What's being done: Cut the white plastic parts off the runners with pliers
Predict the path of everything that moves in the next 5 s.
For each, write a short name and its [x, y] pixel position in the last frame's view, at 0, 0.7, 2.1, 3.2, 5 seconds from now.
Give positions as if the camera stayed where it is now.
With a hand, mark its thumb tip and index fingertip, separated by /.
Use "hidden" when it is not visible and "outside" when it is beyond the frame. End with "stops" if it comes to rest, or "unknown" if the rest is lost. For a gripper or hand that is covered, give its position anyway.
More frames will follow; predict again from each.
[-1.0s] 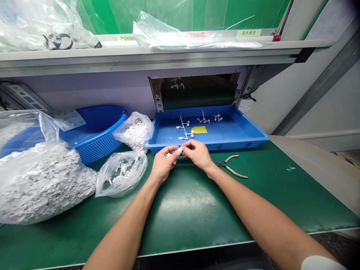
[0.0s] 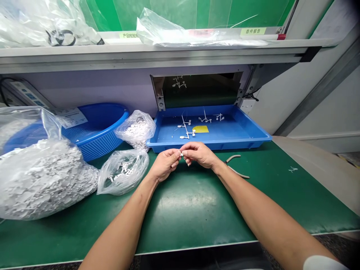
handful of small white plastic parts: [181, 154] [145, 149] hidden [170, 158] hidden
left hand: [181, 152]/[180, 157] [150, 144]/[148, 143] [176, 157]/[177, 159] [175, 155]/[177, 155] unknown
right hand: [184, 154]/[181, 151] [164, 177]/[162, 172] outside/[180, 266] [178, 154]/[177, 153] unknown

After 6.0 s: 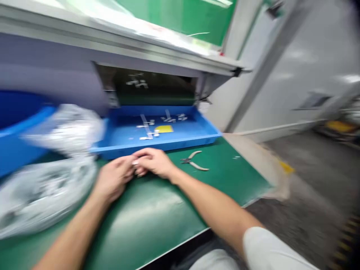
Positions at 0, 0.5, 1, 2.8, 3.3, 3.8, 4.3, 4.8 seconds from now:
grey-handled cutting pliers: [193, 160] [193, 160] [193, 160] hidden hidden [186, 165] [187, 154] [193, 151]
handful of small white plastic parts: [135, 163] [130, 171] [128, 173] hidden hidden hidden hidden hidden
white plastic runner: [149, 135] [149, 135] [149, 135] [149, 135] [149, 135] [149, 135] [154, 129] [177, 145]
left hand: [143, 155]/[144, 161] [129, 164]/[133, 172] [126, 161]/[136, 165] unknown

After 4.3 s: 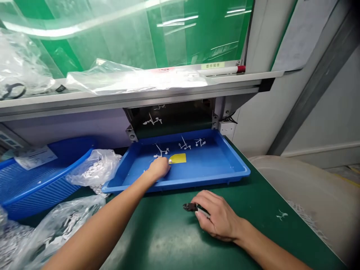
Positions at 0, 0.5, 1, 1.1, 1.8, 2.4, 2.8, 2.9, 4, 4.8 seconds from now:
grey-handled cutting pliers: [195, 208] [204, 207] [195, 214] [195, 215] [200, 214] [199, 223] [202, 217] [202, 218] [195, 231] [193, 235]
white plastic runner: [168, 160] [183, 190] [184, 192] [185, 192] [183, 198] [177, 206] [181, 203] [181, 202] [187, 207] [191, 206]
left hand: [177, 165]/[168, 167] [188, 207]/[191, 200] [188, 213]/[191, 211] [188, 213]/[191, 212] [183, 212]/[187, 205] [118, 189]/[121, 188] [184, 220]/[181, 217] [187, 218]/[185, 216] [192, 228]/[193, 221] [188, 230]/[190, 223]
right hand: [200, 214]/[193, 208] [206, 209]/[200, 201] [204, 214]/[198, 205] [204, 213]/[198, 206] [206, 211]/[202, 210] [202, 222]/[198, 218] [203, 215]/[200, 212] [204, 216]/[201, 216] [203, 227]/[197, 219] [203, 229]/[200, 227]

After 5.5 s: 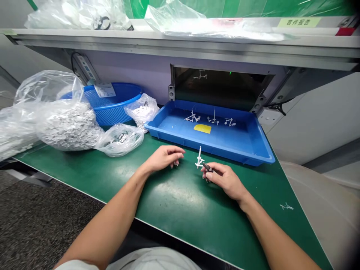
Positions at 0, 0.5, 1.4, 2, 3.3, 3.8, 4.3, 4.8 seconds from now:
grey-handled cutting pliers: [210, 170] [217, 182] [210, 169] [211, 165] [253, 151] [223, 157] [224, 151] [214, 161]
white plastic runner: [200, 160] [201, 172] [202, 166] [203, 169] hidden hidden hidden hidden
white plastic runner: [192, 117] [192, 117] [192, 117] [192, 117] [190, 112] [214, 137] [211, 157] [208, 142]
left hand: [183, 155]/[185, 153] [198, 173]/[200, 174] [198, 164]/[201, 162] [200, 163]/[202, 161] [195, 113]/[191, 113] [216, 148]/[211, 153] [200, 156]/[207, 153] [202, 152]/[205, 150]
right hand: [206, 174]/[202, 171] [216, 191]/[209, 190] [209, 170]/[205, 166] [214, 168]/[211, 168] [256, 154]/[254, 144] [223, 162]/[225, 141] [221, 156]/[215, 152] [217, 165]/[214, 160]

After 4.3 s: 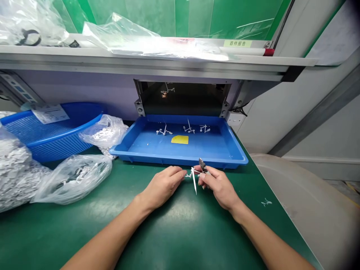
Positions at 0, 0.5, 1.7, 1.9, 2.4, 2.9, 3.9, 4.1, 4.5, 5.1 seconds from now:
grey-handled cutting pliers: [204, 167] [197, 179] [200, 187] [202, 185] [205, 177] [203, 181] [205, 174] [201, 182] [200, 178] [205, 175]
white plastic runner: [193, 175] [186, 161] [185, 171] [181, 176] [186, 174] [193, 176] [188, 227] [188, 227] [188, 227] [185, 193]
small square white plastic part: hidden hidden [182, 183] [157, 182] [143, 182] stops
left hand: [182, 178]/[188, 173] [182, 174]/[185, 170] [182, 184]/[187, 184] [159, 185]/[165, 185] [181, 177]/[181, 175] [187, 174]/[191, 170] [181, 170]/[184, 168] [113, 160]/[118, 155] [136, 189]/[141, 186] [187, 185]/[189, 186]
right hand: [201, 174]/[195, 169] [201, 183]/[197, 178] [205, 189]/[200, 190] [207, 190]/[200, 189] [206, 180]/[202, 177] [202, 181]/[197, 176] [208, 178]/[204, 175] [202, 186]/[198, 181] [203, 184]/[199, 180] [204, 179]/[201, 175]

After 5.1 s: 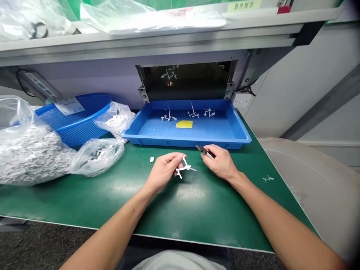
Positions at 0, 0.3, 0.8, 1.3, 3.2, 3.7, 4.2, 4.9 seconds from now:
grey-handled cutting pliers: [205, 152] [197, 159] [196, 163] [196, 164] hidden hidden [179, 154] [187, 154]
white plastic runner: [169, 117] [169, 117] [169, 117] [169, 117] [164, 119] [168, 130] [172, 145] [180, 154]
left hand: [185, 159]/[188, 160] [185, 159]/[187, 157] [182, 160]/[183, 162] [180, 159]/[180, 163] [164, 118]/[162, 117] unknown
right hand: [204, 156]/[201, 153] [201, 163]/[194, 158] [198, 166]/[192, 160] [196, 166]/[192, 160] unknown

